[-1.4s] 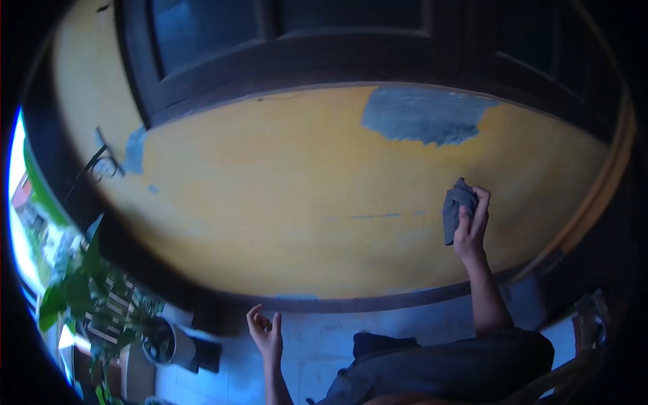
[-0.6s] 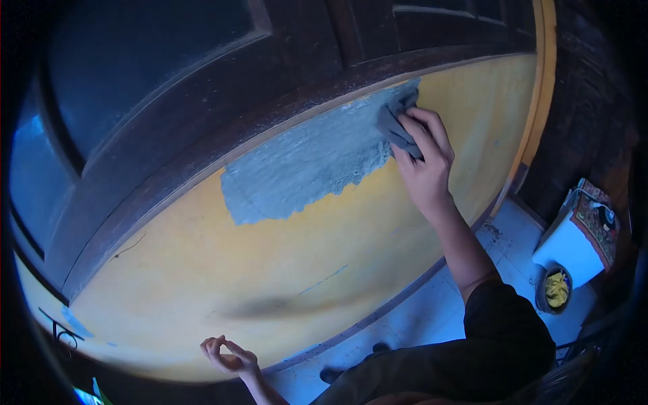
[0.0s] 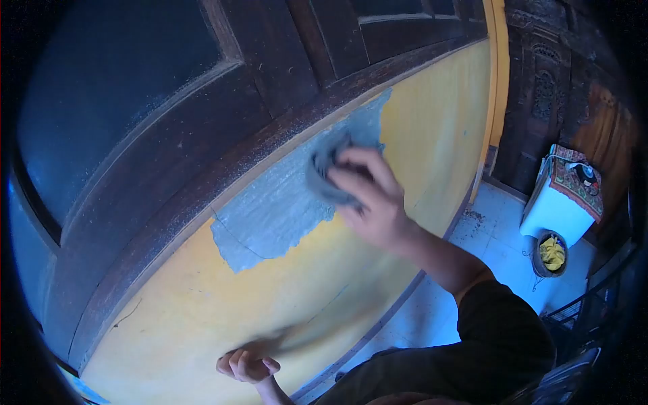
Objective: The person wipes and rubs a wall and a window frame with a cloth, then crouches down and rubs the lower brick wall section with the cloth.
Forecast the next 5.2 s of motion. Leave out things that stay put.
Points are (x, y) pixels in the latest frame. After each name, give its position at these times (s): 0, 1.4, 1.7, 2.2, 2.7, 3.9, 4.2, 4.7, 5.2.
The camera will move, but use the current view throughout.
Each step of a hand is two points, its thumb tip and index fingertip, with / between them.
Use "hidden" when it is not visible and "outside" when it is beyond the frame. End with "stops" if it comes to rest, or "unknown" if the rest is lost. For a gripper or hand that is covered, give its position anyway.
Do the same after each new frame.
gray cloth: (329, 172) (373, 306) (416, 283) (445, 278) (476, 177) (403, 165) (365, 214) (343, 248) (211, 249)
left hand: (266, 355)/(242, 351) (411, 315)/(385, 265) (425, 304)/(415, 276) (377, 314)/(373, 295) (271, 368)/(241, 357) (256, 361)/(221, 356) (255, 360)/(221, 357) (254, 357)/(223, 360) (263, 376)/(232, 375)
right hand: (344, 185)/(335, 162) (357, 311)/(348, 299) (423, 256)/(413, 258) (444, 266)/(445, 260) (481, 167)/(482, 159) (400, 167)/(402, 147) (363, 224)/(361, 204) (341, 256)/(338, 243) (214, 257)/(193, 236)

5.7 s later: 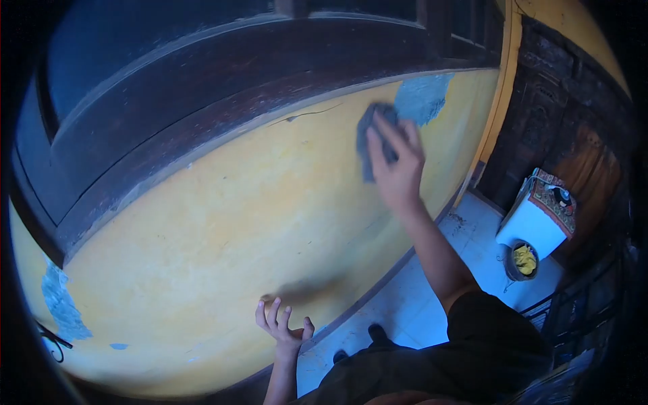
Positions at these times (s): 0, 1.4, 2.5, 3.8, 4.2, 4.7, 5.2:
gray cloth: (377, 136) (474, 214) (457, 87) (451, 111) (444, 119) (429, 146) (409, 196)
left hand: (305, 317)/(286, 306) (338, 269)/(326, 261) (362, 230)/(350, 223) (381, 170)/(375, 153) unknown
right hand: (369, 139)/(372, 119) (479, 204)/(484, 201) (455, 90)/(460, 82) (447, 110)/(451, 100) (436, 124)/(442, 111) (427, 152)/(430, 140) (410, 203)/(408, 194)

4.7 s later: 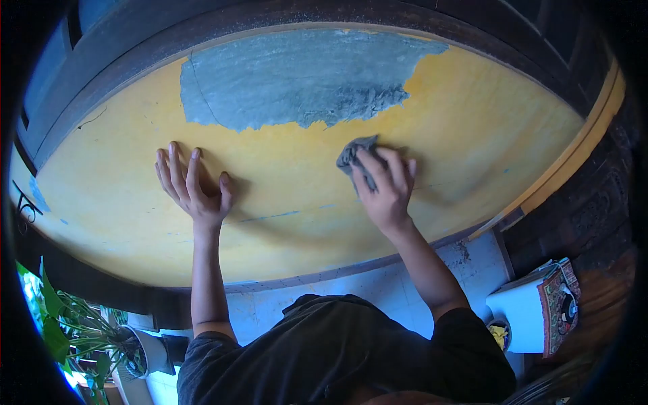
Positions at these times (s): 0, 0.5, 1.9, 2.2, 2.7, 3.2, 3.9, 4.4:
gray cloth: (357, 160) (333, 212) (302, 224) (295, 227) (225, 195) (162, 167) (174, 81) (245, 169)
left hand: (222, 170)/(195, 148) (221, 170)/(195, 148) (153, 227)/(128, 218) (160, 226)/(131, 213) (161, 227)/(137, 212) stops
right hand: (355, 168)/(359, 153) (334, 220)/(327, 209) (296, 222)/(308, 215) (292, 226)/(303, 220) (226, 203)/(218, 189) (166, 169)/(157, 156) (172, 94)/(165, 70) (245, 168)/(250, 154)

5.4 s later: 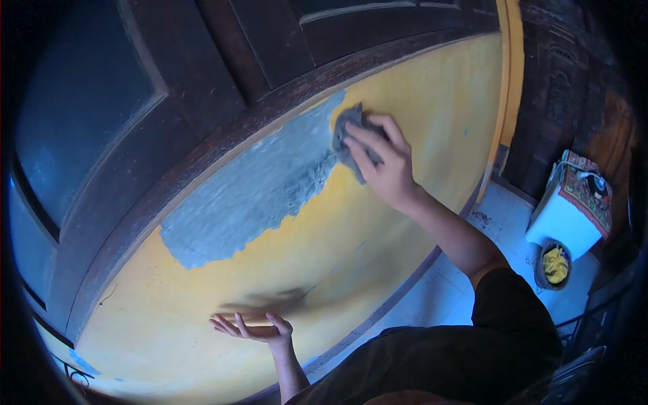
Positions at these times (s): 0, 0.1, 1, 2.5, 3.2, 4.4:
gray cloth: (353, 138) (362, 103) (356, 140) (204, 280) (366, 153) (368, 181)
right hand: (352, 136)/(351, 122) (356, 107)/(356, 90) (356, 151)/(348, 134) (211, 284)/(190, 275) (364, 145)/(366, 126) (365, 189)/(360, 173)

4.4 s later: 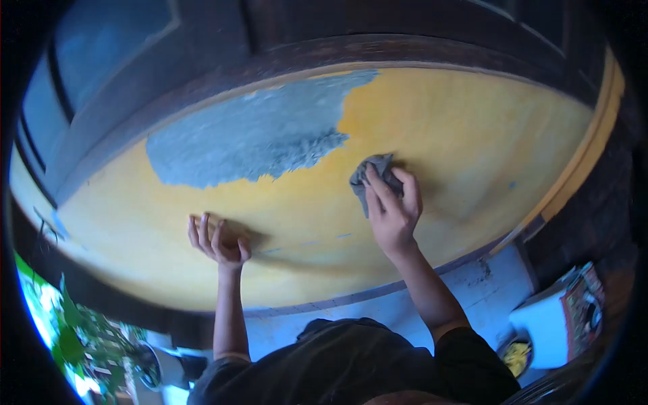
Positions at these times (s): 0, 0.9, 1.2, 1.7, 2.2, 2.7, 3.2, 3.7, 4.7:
gray cloth: (373, 179) (282, 198) (196, 205) (178, 211) (343, 265) (392, 329) (500, 390) (532, 319) (575, 223)
left hand: (239, 235)/(218, 220) (203, 255)/(181, 243) (178, 261)/(161, 250) (177, 268)/(164, 256) (189, 277)/(178, 264) (322, 309)/(325, 296) (505, 312)/(516, 302) (522, 227)/(529, 219) (557, 163)/(560, 157)
right hand: (367, 185)/(367, 168) (283, 204)/(269, 189) (205, 213)/(184, 202) (185, 213)/(170, 201) (359, 258)/(355, 249) (419, 336)/(405, 321) (510, 400)/(512, 386) (532, 313)/(530, 311) (578, 220)/(576, 217)

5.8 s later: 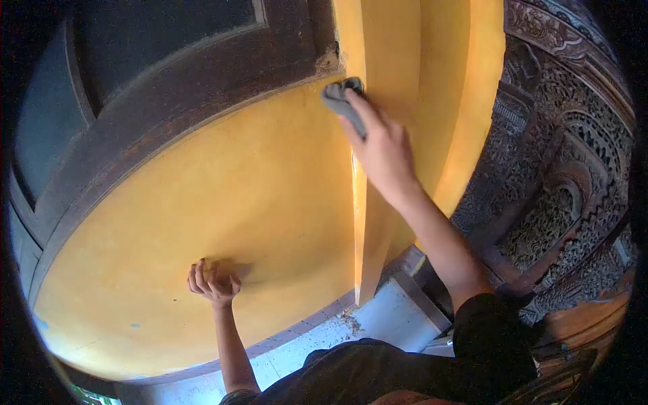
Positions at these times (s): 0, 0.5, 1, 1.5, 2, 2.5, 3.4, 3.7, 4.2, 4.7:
gray cloth: (344, 101) (346, 125) (285, 100) (175, 142) (154, 154) (79, 226) (51, 260) (53, 262) (39, 288) hidden
left hand: (230, 273)/(212, 264) (229, 274)/(213, 265) (228, 273)/(213, 266) (227, 279)/(214, 274) (148, 328)/(139, 322) (113, 326)/(98, 319) (87, 333)/(75, 330) (89, 331)/(76, 326) (94, 333)/(80, 325) (89, 357)/(74, 353)
right hand: (349, 119)/(354, 97) (349, 138)/(351, 122) (295, 109)/(296, 90) (179, 160)/(178, 137) (147, 168)/(155, 144) (78, 236)/(79, 215) (58, 272)/(52, 260) (60, 275)/(53, 260) (45, 297)/(40, 288) unknown

